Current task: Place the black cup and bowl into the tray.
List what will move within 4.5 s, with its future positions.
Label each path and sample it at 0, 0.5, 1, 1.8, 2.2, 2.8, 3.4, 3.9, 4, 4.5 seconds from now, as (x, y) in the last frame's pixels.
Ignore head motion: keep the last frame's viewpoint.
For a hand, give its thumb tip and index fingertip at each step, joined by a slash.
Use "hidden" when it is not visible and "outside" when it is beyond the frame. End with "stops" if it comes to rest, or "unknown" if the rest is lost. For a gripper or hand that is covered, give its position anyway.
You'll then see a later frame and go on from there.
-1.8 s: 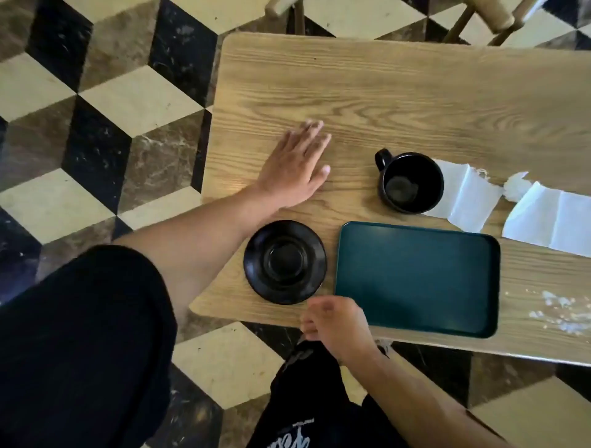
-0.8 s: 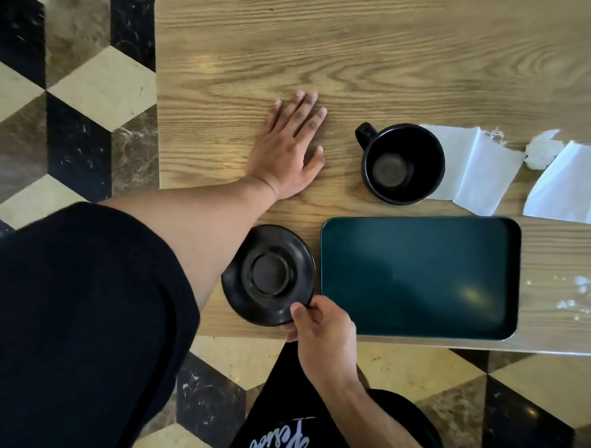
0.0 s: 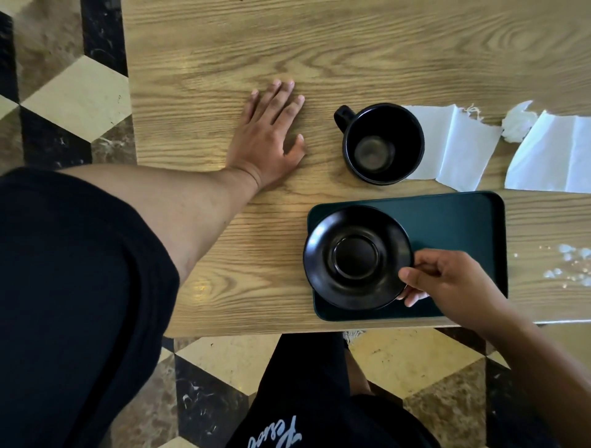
black saucer: (358, 258) (357, 264) (357, 278) stops
black cup: (383, 144) (383, 144) (383, 144) (383, 144) (381, 145) (412, 144) (445, 226) (437, 225) stops
right hand: (404, 271)/(402, 283) (403, 275)/(402, 286) (402, 284)/(408, 297) (432, 162)/(416, 157) (423, 153)/(401, 137) (458, 155)/(428, 153) (493, 232)/(463, 224) (484, 228)/(457, 214) (482, 227)/(457, 212) (500, 218)/(467, 211)

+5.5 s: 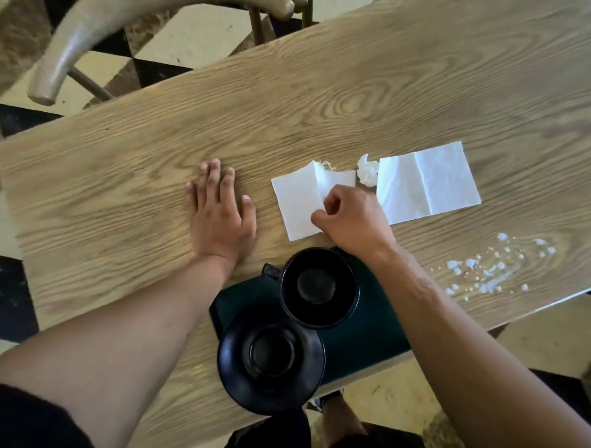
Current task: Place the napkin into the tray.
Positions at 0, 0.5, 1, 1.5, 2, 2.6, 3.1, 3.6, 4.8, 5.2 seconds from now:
white napkin with frayed edge: (309, 197) (365, 209) (450, 371) (393, 368) (396, 367) (398, 363) (410, 363) stops
white folded napkin: (427, 183) (427, 183) (427, 183) (427, 183) (427, 183) (427, 183) (427, 183) (420, 183) (431, 210) (444, 275)
right hand: (322, 214)/(331, 218) (369, 225)/(368, 219) (436, 312)/(434, 307) (385, 311)/(378, 304) (395, 326)/(395, 300) (390, 325)/(389, 302) (435, 189)/(437, 183) (430, 191)/(431, 193) (453, 222)/(464, 206) (447, 280)/(455, 271)

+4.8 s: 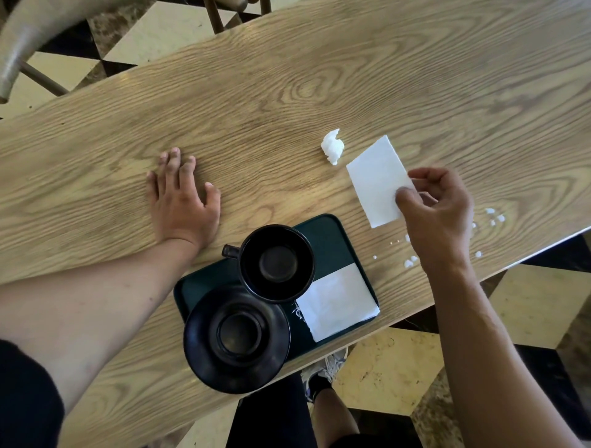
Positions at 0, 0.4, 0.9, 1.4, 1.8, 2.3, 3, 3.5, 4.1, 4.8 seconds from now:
white folded napkin: (380, 181) (389, 239) (390, 273) (383, 285) (337, 315) (331, 306) stops
crumpled tissue ball: (332, 147) (332, 147) (332, 147) (332, 147) (332, 147) (332, 147) (332, 147) (332, 147) (332, 147) (332, 191)
right hand: (402, 192)/(410, 175) (393, 242)/(400, 234) (400, 261)/(400, 253) (390, 274)/(386, 261) (347, 294)/(339, 291) (347, 290)/(343, 277) (363, 275)/(360, 266) (365, 286)/(368, 267) (349, 183)/(353, 173) (339, 205)/(340, 191)

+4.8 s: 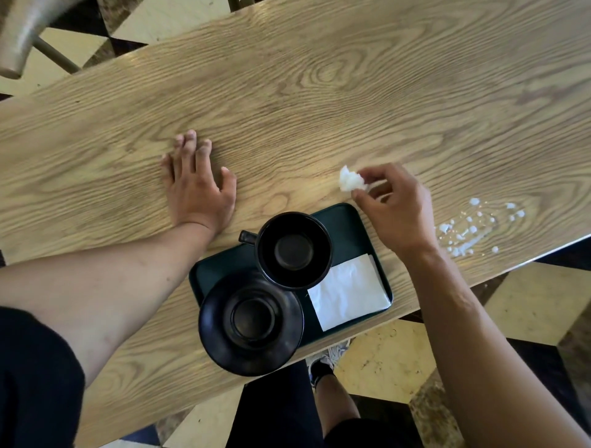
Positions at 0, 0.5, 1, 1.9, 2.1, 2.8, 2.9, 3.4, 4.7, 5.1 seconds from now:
white folded napkin: (348, 292) (348, 292) (348, 292) (348, 292) (348, 292) (344, 292) (343, 292) (345, 293) (373, 283) (410, 263)
crumpled tissue ball: (351, 180) (346, 241) stops
right hand: (357, 195)/(359, 181) (357, 249)/(350, 234) (373, 257)/(363, 236) (377, 284)/(377, 286) (375, 284)/(376, 282) (370, 286)/(378, 272) (372, 286)/(377, 274) (377, 293)/(384, 287) (403, 303)/(408, 303) (447, 279)/(454, 285)

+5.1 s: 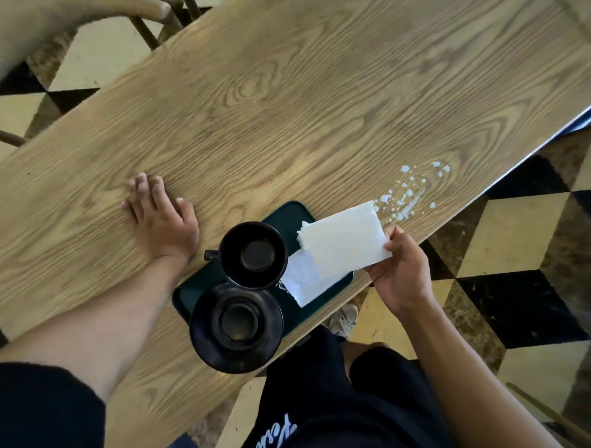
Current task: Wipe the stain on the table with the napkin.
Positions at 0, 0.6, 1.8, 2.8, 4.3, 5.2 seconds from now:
white folded napkin: (344, 240) (464, 157) (448, 160) (427, 152) (379, 171) (382, 180)
left hand: (176, 200)/(153, 181) (290, 118)/(278, 99) (349, 129)/(339, 96) stops
right hand: (384, 243)/(389, 248) (490, 174)/(481, 166) (449, 158)/(450, 154) (428, 148)/(428, 142) (387, 172)/(386, 171) (387, 173)/(386, 172)

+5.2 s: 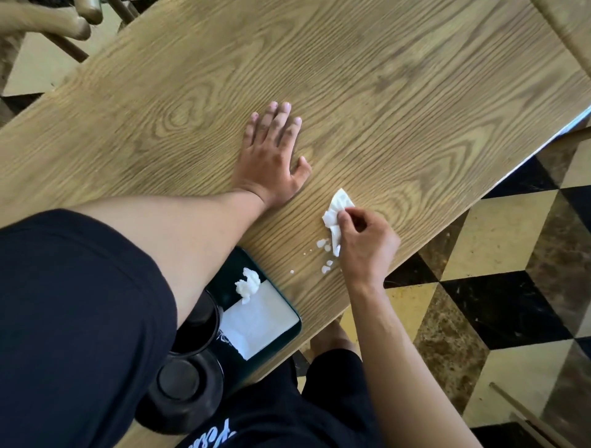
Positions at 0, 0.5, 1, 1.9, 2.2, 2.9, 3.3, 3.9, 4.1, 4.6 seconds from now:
white folded napkin: (337, 218) (314, 237) (334, 232) (312, 285) (408, 195) (360, 238) (359, 236) (313, 275) (383, 192) (319, 263)
right hand: (342, 210)/(342, 208) (322, 231)/(319, 232) (346, 224)/(338, 228) (329, 293)/(321, 286) (419, 193)/(418, 191) (375, 233)/(372, 231) (373, 233)/(374, 228) (323, 264)/(322, 269) (401, 183)/(401, 186) (334, 256)/(328, 259)

